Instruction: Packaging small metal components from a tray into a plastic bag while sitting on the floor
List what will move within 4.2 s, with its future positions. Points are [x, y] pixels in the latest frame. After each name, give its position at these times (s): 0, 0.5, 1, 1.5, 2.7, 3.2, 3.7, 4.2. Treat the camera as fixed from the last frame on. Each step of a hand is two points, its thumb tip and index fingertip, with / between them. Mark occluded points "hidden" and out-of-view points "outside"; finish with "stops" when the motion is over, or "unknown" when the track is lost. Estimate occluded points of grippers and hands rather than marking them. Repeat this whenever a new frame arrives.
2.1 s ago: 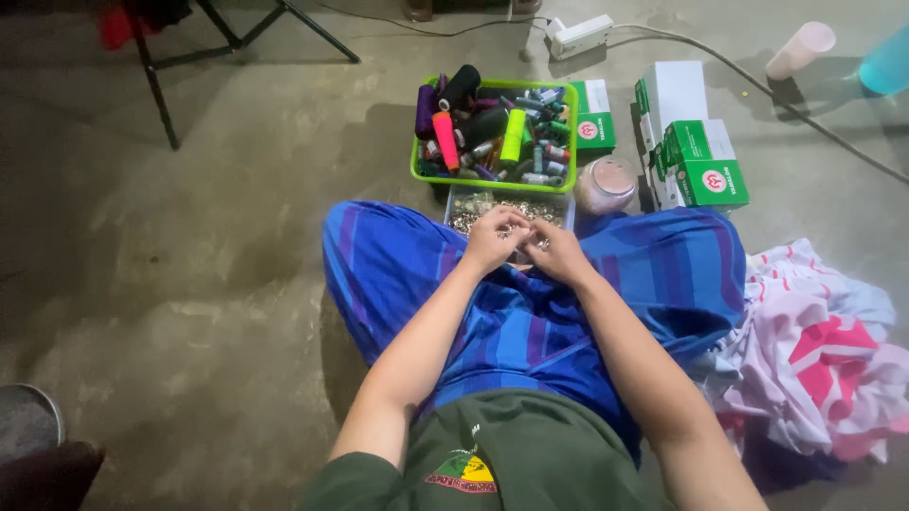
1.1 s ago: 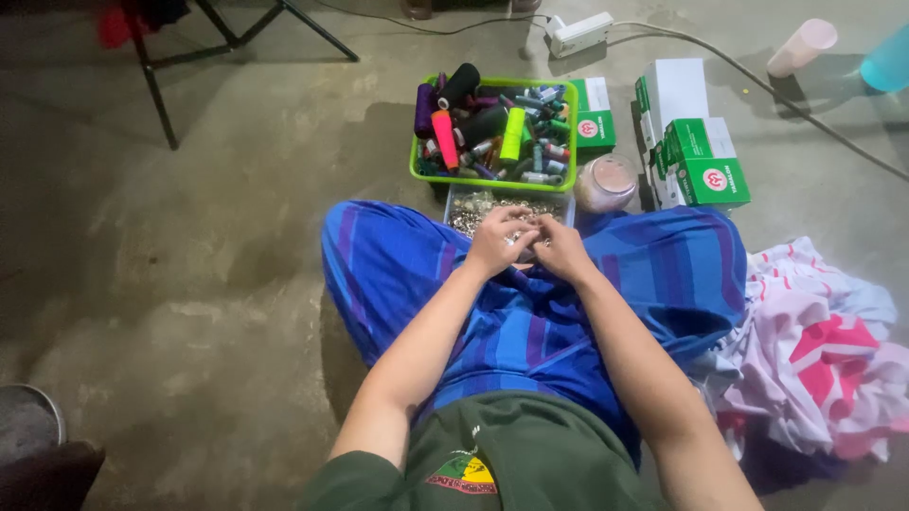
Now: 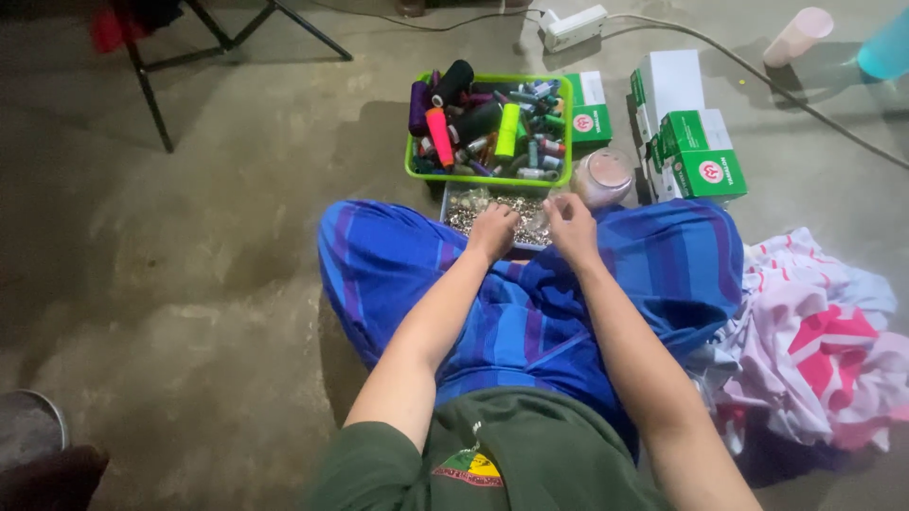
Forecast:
small clear plastic bag: [540, 217] [541, 217] [533, 223] [520, 230] [533, 219] [535, 220] [530, 226] [531, 227]
left hand: [514, 226]/[513, 225] [505, 219]/[504, 215] [514, 210]/[509, 209] [525, 220]/[520, 221] [511, 230]/[513, 225] [513, 213]/[512, 208] [531, 211]/[530, 201] [530, 213]/[526, 209]
right hand: [545, 199]/[553, 200] [542, 202]/[549, 199] [530, 214]/[539, 213] [521, 238]/[520, 224] [527, 218]/[536, 209] [529, 219]/[537, 211] [524, 231]/[525, 218] [525, 233]/[525, 215]

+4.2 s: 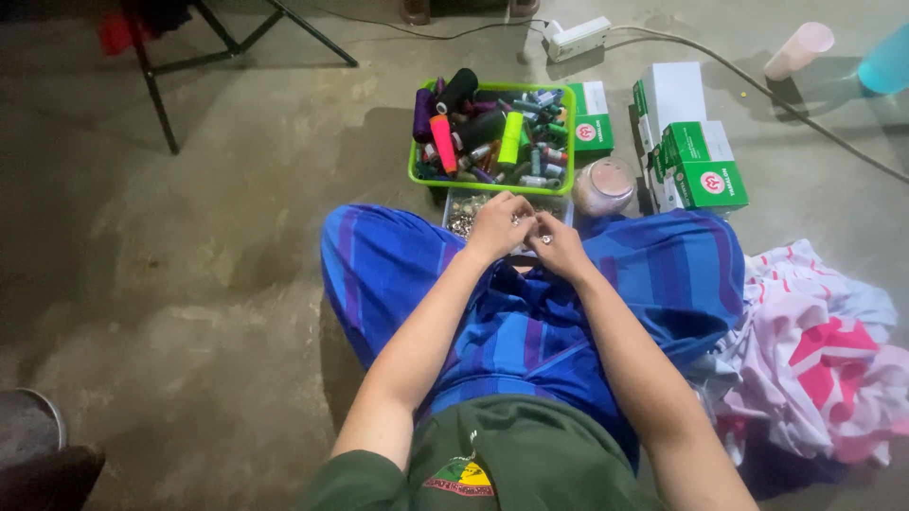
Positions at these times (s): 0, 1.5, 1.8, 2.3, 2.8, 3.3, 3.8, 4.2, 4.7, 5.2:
small clear plastic bag: [534, 233] [549, 226] [549, 225] [547, 223] [544, 223] [539, 229] [536, 230] [552, 221] stops
left hand: [533, 220]/[529, 215] [547, 236]/[553, 228] [540, 239]/[540, 236] [525, 227]/[529, 228] [520, 209]/[516, 209] [545, 212]/[539, 209] [539, 215]/[532, 222] [520, 190]/[519, 196] [520, 234]/[523, 234] [515, 219]/[513, 213]
right hand: [528, 239]/[528, 221] [550, 214]/[559, 212] [554, 210]/[561, 209] [549, 211]/[557, 209] [540, 215]/[548, 211] [537, 236]/[532, 217] [532, 236]/[530, 223] [553, 210]/[556, 207] stops

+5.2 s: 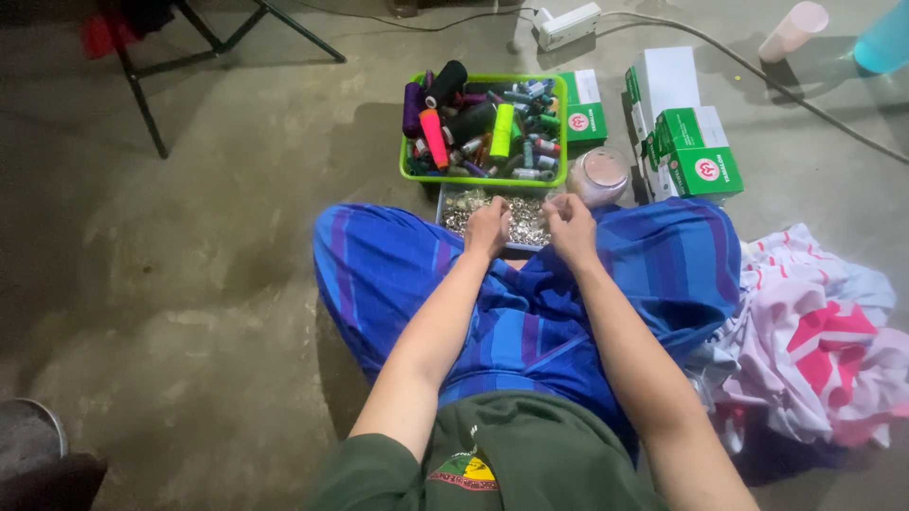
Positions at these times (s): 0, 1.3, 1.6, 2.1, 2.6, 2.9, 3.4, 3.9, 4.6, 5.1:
small clear plastic bag: [544, 214] [523, 227] [521, 220] [534, 218] [534, 218] [533, 219] [529, 222] [527, 226] [526, 229] [541, 219]
left hand: [509, 213]/[506, 206] [525, 219]/[524, 221] [521, 204]/[522, 208] [518, 236]/[520, 231] [513, 232]/[515, 230] [516, 217]/[520, 213] [531, 212]/[533, 201] [524, 218]/[519, 213] [533, 229]/[529, 217] [521, 231]/[530, 223]
right hand: [545, 205]/[551, 204] [524, 235]/[523, 226] [527, 225]/[524, 219] [532, 208]/[538, 207] [531, 209]/[538, 208] [533, 207]/[540, 206] [521, 229]/[519, 217] [522, 227]/[520, 217] [523, 232]/[521, 221] [543, 202]/[549, 201]

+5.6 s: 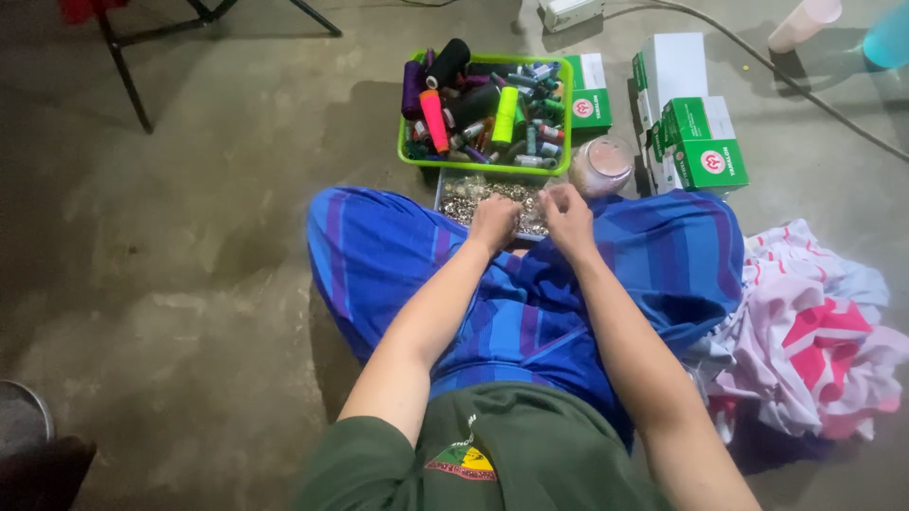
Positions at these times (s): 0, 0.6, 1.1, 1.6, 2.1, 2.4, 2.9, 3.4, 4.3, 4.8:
small clear plastic bag: [538, 207] [536, 208] [538, 206] [536, 208] [525, 211] [520, 218] [520, 218] [529, 211] stops
left hand: [516, 216]/[517, 219] [512, 223]/[517, 216] [517, 214]/[517, 209] [509, 198]/[512, 189] [523, 196]/[518, 182] [526, 206]/[524, 195] [528, 209]/[522, 197] [510, 212]/[515, 208] [512, 224]/[515, 217] [508, 214]/[512, 210]
right hand: [541, 191]/[548, 189] [539, 194]/[544, 191] [537, 197]/[543, 194] [534, 203]/[539, 196] [523, 214]/[529, 208] [525, 218]/[526, 207] [528, 222]/[527, 213] [534, 208]/[534, 198] stops

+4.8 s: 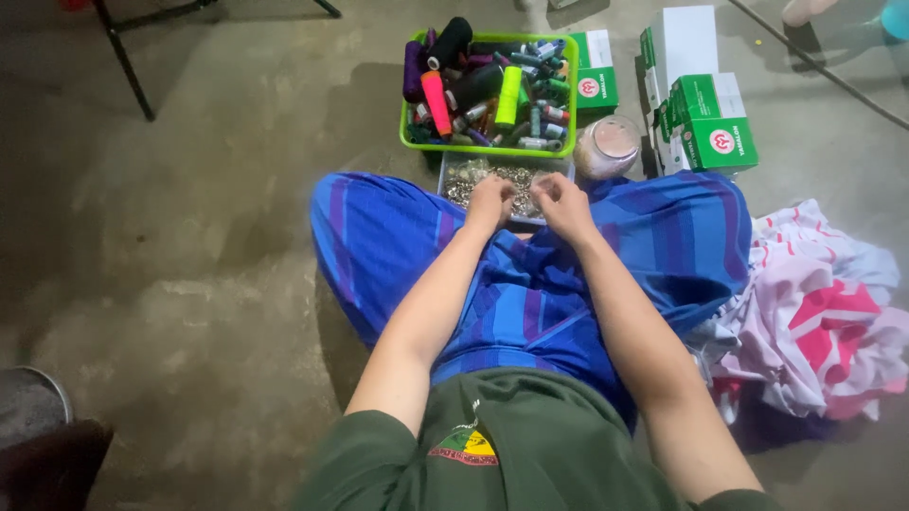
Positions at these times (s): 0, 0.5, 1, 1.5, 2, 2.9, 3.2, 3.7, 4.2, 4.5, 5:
small clear plastic bag: [533, 196] [526, 205] [548, 199] [549, 196] [559, 182] [522, 189] [520, 197] [515, 196] [508, 197] [506, 211] [510, 254]
left hand: [511, 198]/[515, 194] [513, 196]/[515, 185] [519, 205]/[526, 202] [538, 202]/[531, 205] [526, 192]/[529, 192] [496, 192]/[496, 189] [505, 184]/[502, 179] [517, 182]/[514, 177] [505, 187]/[509, 164] [513, 223]/[516, 192] [509, 266]/[521, 247]
right hand: [533, 190]/[537, 182] [525, 203]/[529, 193] [552, 192]/[556, 181] [543, 190]/[548, 181] [558, 172]/[562, 173] [528, 182]/[532, 174] [519, 196]/[525, 194] [509, 203]/[514, 193] [511, 196]/[518, 197] [522, 235]/[532, 214] [687, 271]/[718, 258]

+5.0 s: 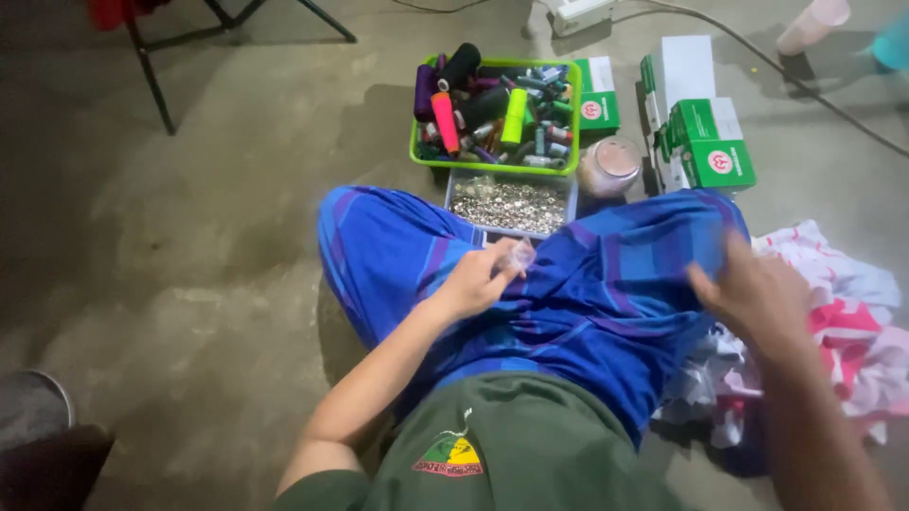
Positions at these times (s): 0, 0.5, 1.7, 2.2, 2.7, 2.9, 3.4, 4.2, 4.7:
small clear plastic bag: [517, 257] [521, 240] [511, 203] [492, 198] [498, 203] [504, 201] stops
left hand: [516, 268]/[528, 250] [513, 257]/[530, 235] [513, 208]/[505, 200] [497, 201]/[494, 195] [511, 202]/[500, 206] [519, 203]/[505, 199] [516, 217]/[504, 197] stops
right hand: [689, 277]/[720, 266] [669, 189]/[654, 186] unknown

